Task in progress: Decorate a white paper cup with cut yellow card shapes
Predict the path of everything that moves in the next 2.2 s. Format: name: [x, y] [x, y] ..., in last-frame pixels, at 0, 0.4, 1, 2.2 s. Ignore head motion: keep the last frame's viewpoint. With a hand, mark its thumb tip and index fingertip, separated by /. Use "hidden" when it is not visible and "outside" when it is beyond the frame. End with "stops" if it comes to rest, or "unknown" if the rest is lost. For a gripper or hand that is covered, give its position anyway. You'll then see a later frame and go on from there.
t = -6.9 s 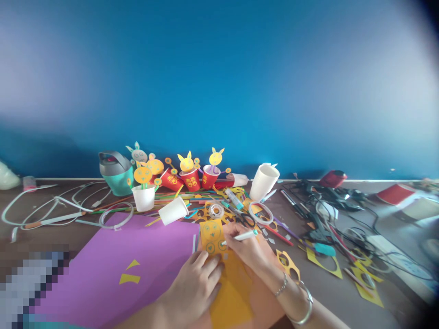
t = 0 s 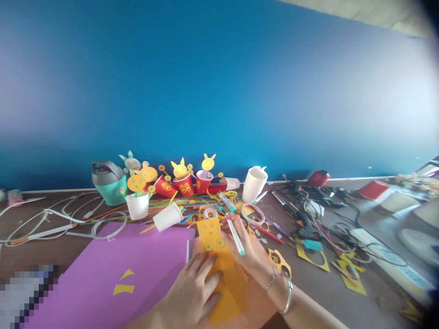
right hand: [222, 232]/[224, 222] [223, 235]/[221, 224] [228, 230]/[223, 227] [227, 224]/[229, 233]

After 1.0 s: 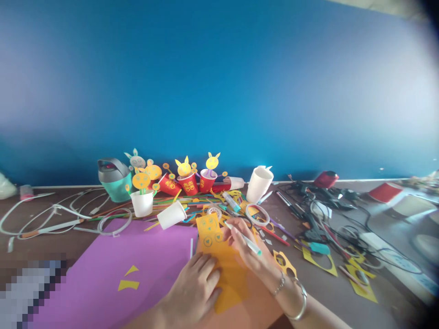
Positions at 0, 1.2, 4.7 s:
white marker with teal end: [244, 239] [243, 233] [232, 245]
left hand: [220, 286]/[223, 276] [219, 287]/[224, 277] [223, 295]/[224, 286]
right hand: [232, 230]/[227, 227] [231, 224]/[233, 233] [220, 242]/[224, 246]

